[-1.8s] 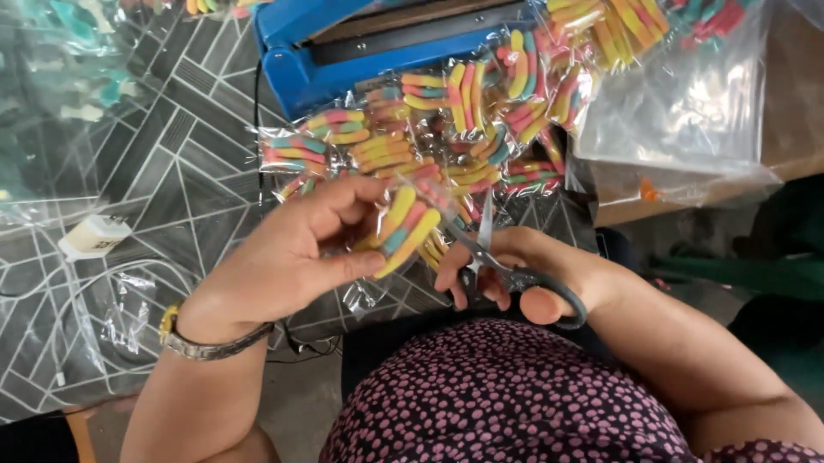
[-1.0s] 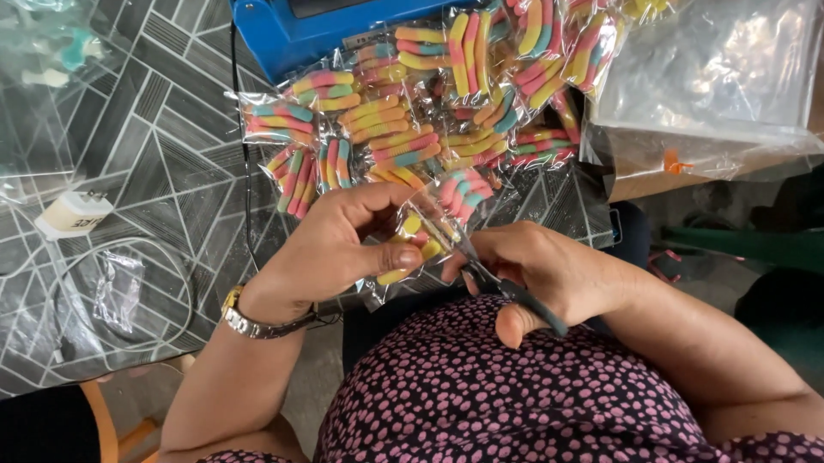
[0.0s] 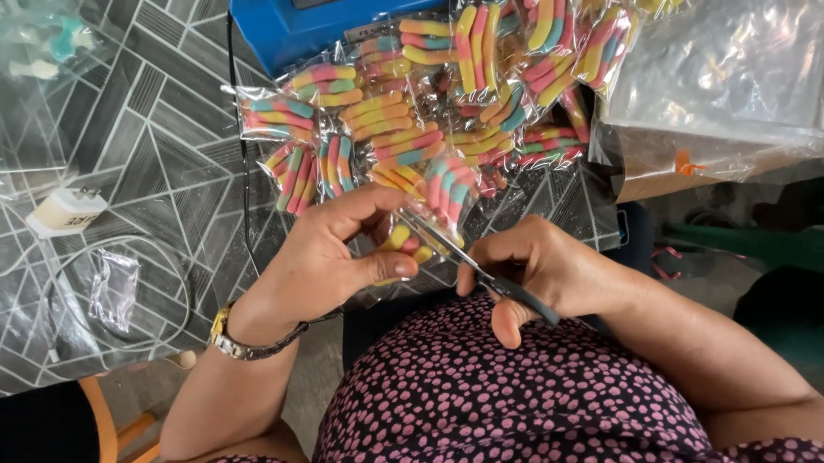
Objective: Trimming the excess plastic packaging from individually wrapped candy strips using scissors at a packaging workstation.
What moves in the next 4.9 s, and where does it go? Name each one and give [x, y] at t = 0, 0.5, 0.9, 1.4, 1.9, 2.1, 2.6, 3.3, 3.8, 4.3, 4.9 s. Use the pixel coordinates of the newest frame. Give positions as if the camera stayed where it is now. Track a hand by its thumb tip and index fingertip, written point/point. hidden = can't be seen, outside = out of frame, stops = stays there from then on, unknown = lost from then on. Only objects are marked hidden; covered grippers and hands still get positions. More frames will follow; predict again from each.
black-handled scissors: [482, 273] [475, 271] [468, 287] [498, 259] [539, 208] [553, 194] [533, 186] [526, 203] [531, 221] [533, 219] [550, 165]
pink, blue and yellow gummy worm packet strip: [427, 219] [419, 228] [413, 252] [384, 242] [320, 93] [320, 93] [320, 93] [320, 93] [320, 93] hidden hidden
yellow and teal gummy worm packet strip: hidden hidden hidden hidden hidden hidden outside outside outside [352, 144] [348, 140]
left hand: [417, 264]/[419, 220] [425, 267]/[415, 188] [417, 274]/[436, 258] [394, 260]/[401, 241] [290, 20]/outside outside outside outside outside [397, 156]/[366, 62] outside
right hand: [496, 337]/[464, 299] [497, 333]/[457, 298] [490, 351]/[454, 313] [521, 325]/[469, 283] [508, 254]/[508, 201] [517, 239]/[516, 195] [505, 231]/[501, 190] [501, 252]/[495, 207] [504, 268]/[496, 217] [503, 255]/[502, 207] [513, 186]/[517, 148]

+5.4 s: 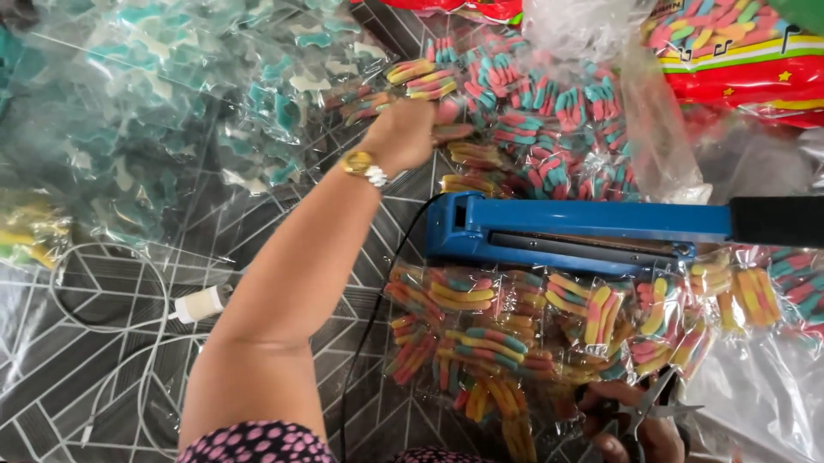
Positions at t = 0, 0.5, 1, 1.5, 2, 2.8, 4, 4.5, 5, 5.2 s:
black-handled scissors: [640, 414] [645, 433] [646, 439] [628, 447] outside outside outside outside [653, 446] [660, 419]
pink and yellow gummy worm packet: [448, 126] [564, 294] [566, 365] stops
bunch of multicolored gummy worm packets: [402, 85] [402, 85] [407, 78] [380, 96] [532, 301] [486, 294] stops
bunch of yellow and pink gummy worm packets: [472, 167] [472, 167] [472, 167] [472, 167] [472, 167] [440, 153] [415, 236] [562, 296] [598, 296] [598, 296]
left hand: [423, 142]/[434, 138] [532, 302]/[534, 276] [445, 89]/[427, 26] [392, 85]/[387, 76] [532, 318]/[551, 274] [438, 181]/[419, 136] [434, 253]/[436, 240] [580, 324]/[631, 285] [520, 143]/[504, 183] [507, 174]/[514, 167]
right hand: [606, 422]/[600, 387] [621, 434]/[606, 396] [617, 447]/[608, 404] outside/[587, 405] outside/[579, 433] outside/[588, 425] outside/[585, 455] outside/[596, 450] outside/[613, 409] [640, 441]/[612, 384]

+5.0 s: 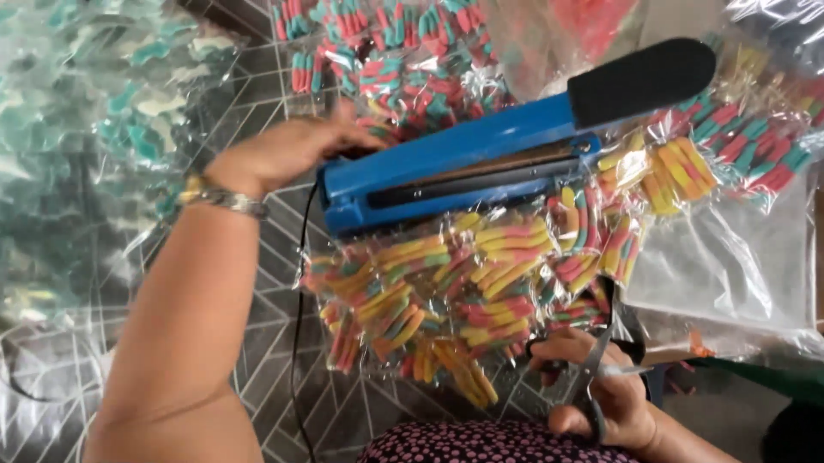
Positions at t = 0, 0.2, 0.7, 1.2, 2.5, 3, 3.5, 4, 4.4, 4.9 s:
black-handled scissors: [587, 376] [587, 347] [630, 333] [590, 404] [609, 427] [583, 456] outside outside [570, 452] [563, 449]
orange, yellow and green gummy worm packet: hidden hidden [370, 109] [351, 122] [411, 253] [411, 253] [436, 248] [401, 256] [369, 264] [397, 333]
left hand: [350, 109]/[382, 150] [388, 137]/[403, 125] [334, 121]/[364, 89] [342, 146]/[332, 127] [378, 301]/[371, 295] [425, 301]/[396, 283] [443, 254]/[428, 202] [406, 246]/[415, 246] [418, 317]/[384, 248] [402, 318]/[382, 295]
right hand: [559, 410]/[547, 347] [564, 377]/[543, 322] [615, 340]/[594, 309] [559, 408]/[549, 361] [566, 450]/[568, 397] outside/[543, 425] outside/[538, 432] outside/[535, 435] outside/[527, 419] outside/[520, 420]

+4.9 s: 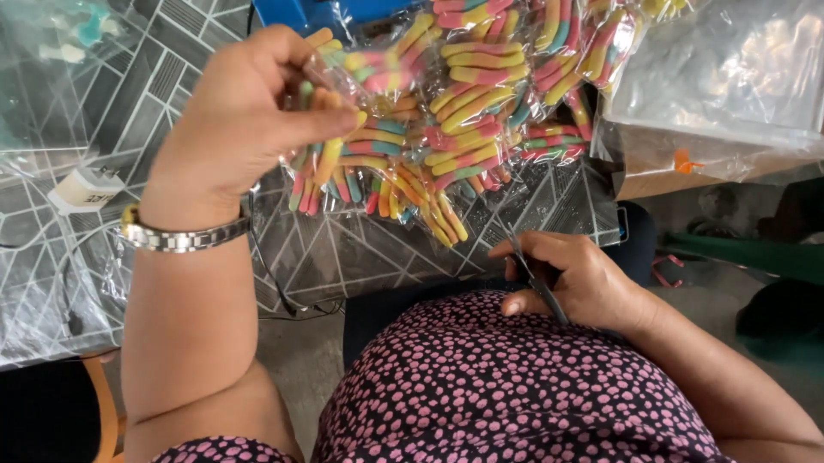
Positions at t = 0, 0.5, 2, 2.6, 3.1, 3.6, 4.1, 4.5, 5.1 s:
black-handled scissors: [532, 274] [498, 250] [494, 255] [542, 252] [608, 238] [521, 248] [499, 253] [486, 247] [480, 237]
multicolored gummy worm packet strip: [345, 100] [427, 164] [442, 220] [454, 192] [546, 13] [481, 69] stops
yellow and pink gummy worm packet strip: [409, 45] [409, 45] [409, 45] [409, 45] [409, 45] [409, 45] [389, 53] [393, 75] [361, 100]
left hand: [356, 124]/[330, 91] [435, 210]/[437, 135] [462, 228]/[483, 208] [465, 237]/[480, 225] [545, 5]/outside [377, 121]/[350, 51] [352, 76]/[353, 53] [373, 97]/[390, 89] [357, 136]/[372, 86]
right hand: [509, 314]/[491, 254] [512, 306]/[447, 253] [501, 312]/[465, 272] [558, 310]/[506, 267] [614, 309]/[556, 248] [515, 299]/[484, 254] [493, 301]/[466, 256] [478, 294]/[453, 250] [480, 281]/[449, 241]

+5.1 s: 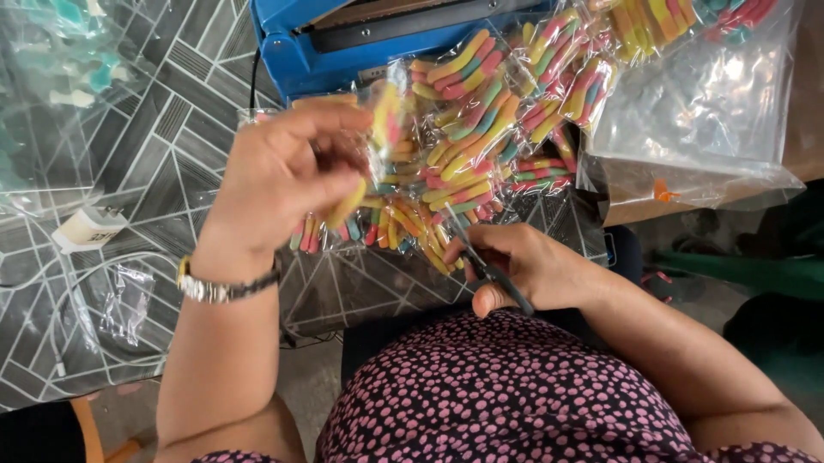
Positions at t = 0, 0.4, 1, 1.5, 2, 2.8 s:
black-handled scissors: [479, 264] [465, 277] [470, 273] [470, 280] [462, 285] [466, 299]
yellow and pink gummy worm packet strip: [371, 148] [401, 196] [416, 223] [403, 226] [414, 234] [394, 245]
left hand: [361, 172]/[375, 128] [404, 213]/[405, 150] [412, 244]/[423, 180] [407, 260]/[407, 180] [416, 267]/[431, 201] [408, 274]/[426, 267]
right hand: [481, 308]/[449, 268] [483, 322]/[439, 291] [492, 325]/[439, 284] [485, 345]/[454, 304] [477, 340]/[446, 303] [486, 366]/[450, 320]

